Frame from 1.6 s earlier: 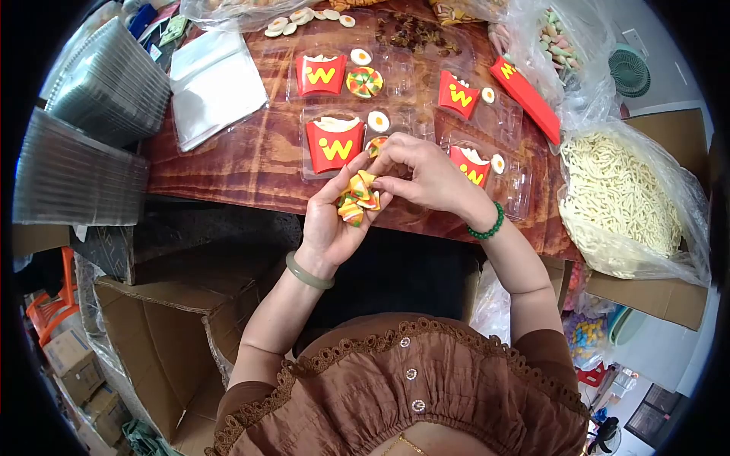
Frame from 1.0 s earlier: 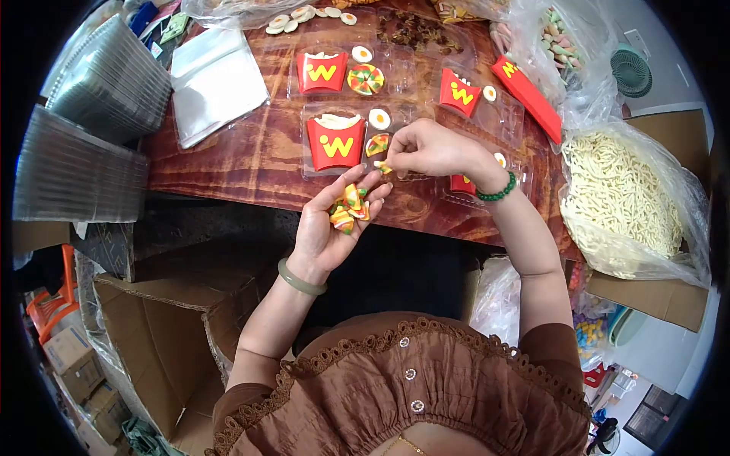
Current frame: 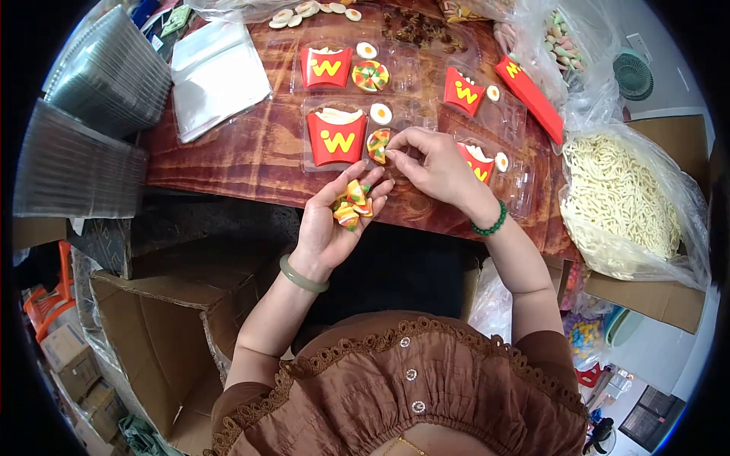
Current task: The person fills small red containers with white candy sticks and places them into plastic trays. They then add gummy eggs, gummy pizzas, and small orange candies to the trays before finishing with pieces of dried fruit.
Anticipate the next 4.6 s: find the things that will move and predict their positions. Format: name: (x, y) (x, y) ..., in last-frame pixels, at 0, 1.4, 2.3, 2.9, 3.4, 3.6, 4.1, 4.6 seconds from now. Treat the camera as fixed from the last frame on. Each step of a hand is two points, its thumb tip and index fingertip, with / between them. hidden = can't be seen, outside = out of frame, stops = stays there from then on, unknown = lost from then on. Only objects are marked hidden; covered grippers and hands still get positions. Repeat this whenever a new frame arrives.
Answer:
handful of gummy pizza slices: (352, 205) (366, 209) (370, 208) (365, 201) (378, 210) (374, 204) (372, 202) (383, 200)
gummy pizza slice: hidden hidden hidden hidden (378, 192) (396, 149) (393, 137) (395, 138)
left hand: (344, 172)/(366, 162) (363, 179)/(380, 174) (368, 174)/(385, 166) (331, 160)/(385, 166) (352, 162)/(398, 166) (360, 164)/(400, 170) (358, 166)/(393, 168) (368, 160)/(404, 164)
right hand: (390, 158)/(392, 152) (402, 154)/(400, 148) (404, 150)/(402, 145) (410, 155)/(406, 144) (394, 194)/(388, 183) (407, 152)/(403, 143) (406, 139)/(399, 132) (407, 140)/(404, 127)

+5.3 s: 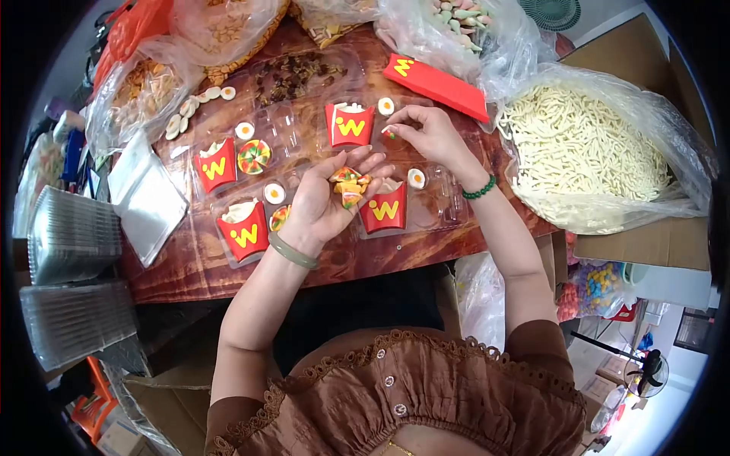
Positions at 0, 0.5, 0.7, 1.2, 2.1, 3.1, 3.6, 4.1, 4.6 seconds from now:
handful of gummy pizza slices: (349, 186) (340, 162) (342, 160) (347, 172) (345, 155) (340, 154) (340, 153) (347, 160) (347, 156)
left hand: (343, 153)/(372, 149) (327, 131)/(350, 129) (325, 129)/(351, 125) (350, 138)/(371, 138) (336, 129)/(358, 124) (339, 127)/(348, 125) (338, 130)/(351, 127) (349, 132)/(369, 132) (342, 129)/(363, 128)
right hand: (393, 129)/(392, 124) (388, 124)/(394, 119) (377, 145)/(375, 137) (391, 129)/(395, 129) (363, 165)/(365, 151) (401, 130)/(399, 125) (387, 143)/(386, 136) (404, 134)/(409, 128) (394, 144)/(392, 137)

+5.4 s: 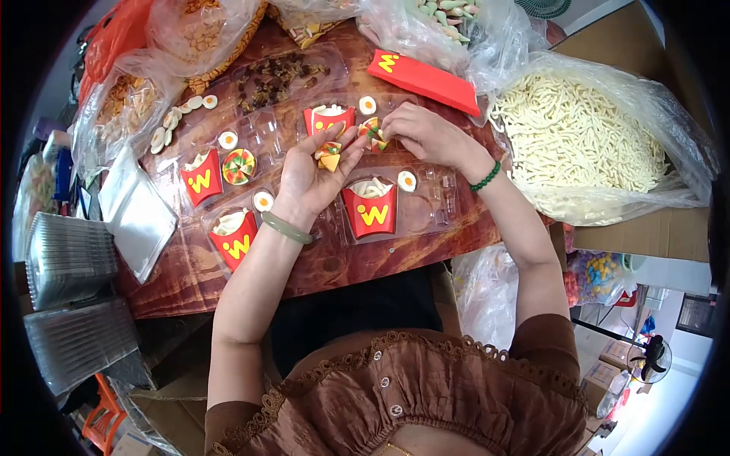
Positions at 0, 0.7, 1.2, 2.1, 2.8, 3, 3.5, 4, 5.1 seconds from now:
handful of gummy pizza slices: (328, 155) (344, 152) (332, 157) (336, 157) (349, 204) (362, 220) (378, 258) (385, 258) (374, 252)
gummy pizza slice: hidden (348, 162) (390, 126) (376, 128) hidden hidden hidden hidden hidden
gummy pizza slice: hidden hidden hidden hidden hidden (374, 220) (415, 205) (412, 193) (412, 193)
left hand: (322, 132)/(344, 125) (336, 127)/(360, 120) (331, 135)/(348, 128) (336, 134)/(353, 129) (334, 176)/(366, 165) (351, 194)/(380, 179) (382, 232)/(403, 227) (378, 225)/(407, 219) (375, 224)/(395, 221)
right hand: (394, 138)/(390, 136) (364, 161)/(366, 150) (393, 130)/(399, 122) (382, 135)/(381, 127) (382, 152)/(375, 140) (384, 218)/(383, 205) (419, 199)/(421, 191) (399, 258)/(399, 244) (417, 210)/(408, 200)

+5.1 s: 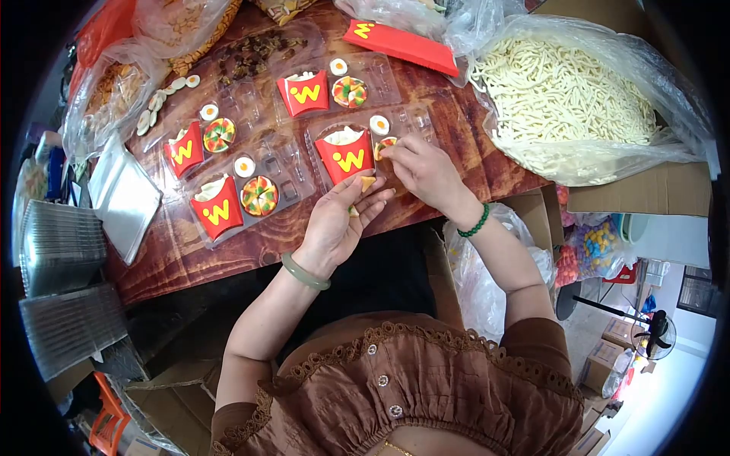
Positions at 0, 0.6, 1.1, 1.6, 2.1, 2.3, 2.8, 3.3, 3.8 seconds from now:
gummy pizza slice: (367, 182) (382, 173) (388, 165) (386, 163) hidden hidden hidden hidden hidden
left hand: (354, 178)/(375, 174) (367, 174)/(385, 168) (359, 179)/(373, 170) (359, 178)/(371, 170) (347, 158)/(391, 159) (351, 160)/(387, 157) (346, 168)/(368, 161) (355, 165)/(372, 159) (101, 91)/(103, 79)
right hand: (397, 163)/(387, 153) (388, 178)/(388, 172) (402, 167)/(396, 162) (394, 158)/(387, 151) (383, 206)/(378, 195) (380, 215)/(376, 202) (401, 161)/(398, 155) (404, 163)/(402, 150) (407, 156)/(403, 142)

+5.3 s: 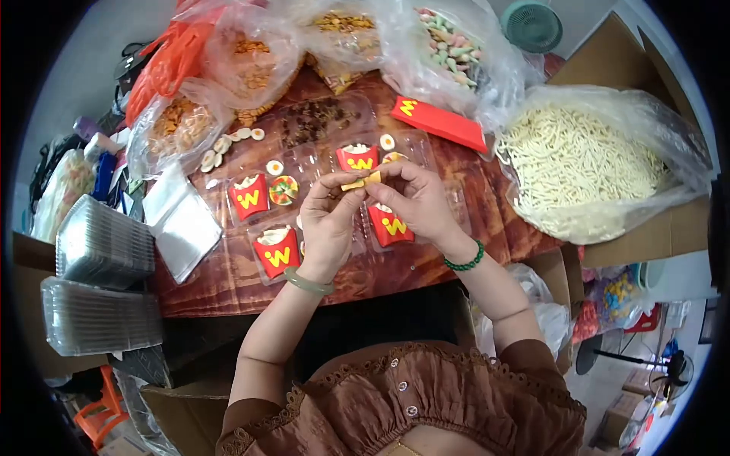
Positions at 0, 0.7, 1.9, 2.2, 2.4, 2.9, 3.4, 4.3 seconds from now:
gummy pizza slice: (373, 178) (437, 232) (435, 227) (435, 227) (435, 227) hidden hidden hidden
gummy pizza slice: (352, 185) (418, 238) (435, 218) (434, 216) (434, 216) hidden hidden hidden
clear bag of gummy pizza slices: (178, 123) (178, 123) (178, 123) (178, 123) (178, 123) (178, 123) (164, 106) (158, 113)
left hand: (356, 190)/(352, 175) (419, 240)/(416, 231) (426, 250)/(423, 234) (386, 198)/(389, 178) (249, 71)/(246, 59) (148, 133)/(117, 129) (117, 66)/(119, 68) (133, 115)/(136, 102)
right hand: (374, 188)/(371, 175) (446, 236)/(443, 228) (440, 221)/(441, 216) (447, 216)/(445, 209) (464, 208)/(461, 199) (453, 168)/(452, 155) (185, 135)/(169, 97) (176, 134)/(156, 114)

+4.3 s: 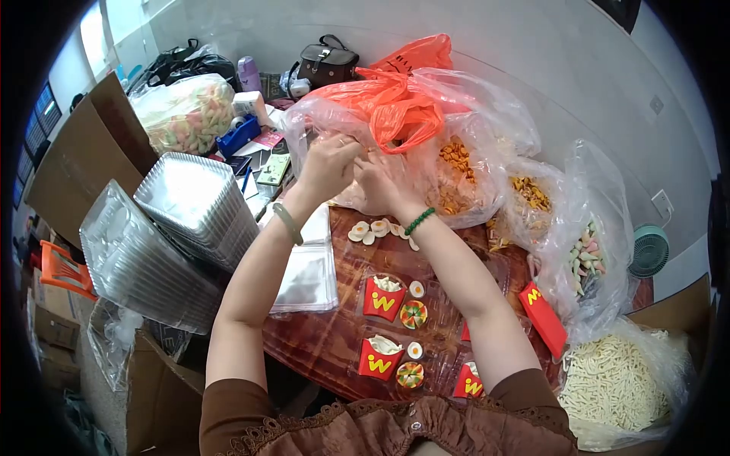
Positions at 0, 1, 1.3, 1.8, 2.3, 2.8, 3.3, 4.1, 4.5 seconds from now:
clear bag of gummy pizza slices: (348, 154) (371, 161) (373, 163) (359, 159) (337, 173) (342, 169) (333, 167) stops
left hand: (339, 149)/(351, 141) (377, 122)/(380, 120) (375, 122)/(379, 120) (346, 95)/(346, 89) (324, 180)/(307, 171) (331, 192)/(327, 180) (426, 188)/(434, 177) (461, 143)/(460, 136) (447, 137)/(464, 132)
right hand: (356, 193)/(350, 158) (374, 193)/(372, 182) (375, 188)/(376, 182) (365, 181)/(368, 171) (367, 202)/(365, 195) (374, 190)/(369, 171) (425, 221)/(427, 205) (512, 328)/(512, 317) (513, 335)/(512, 327)

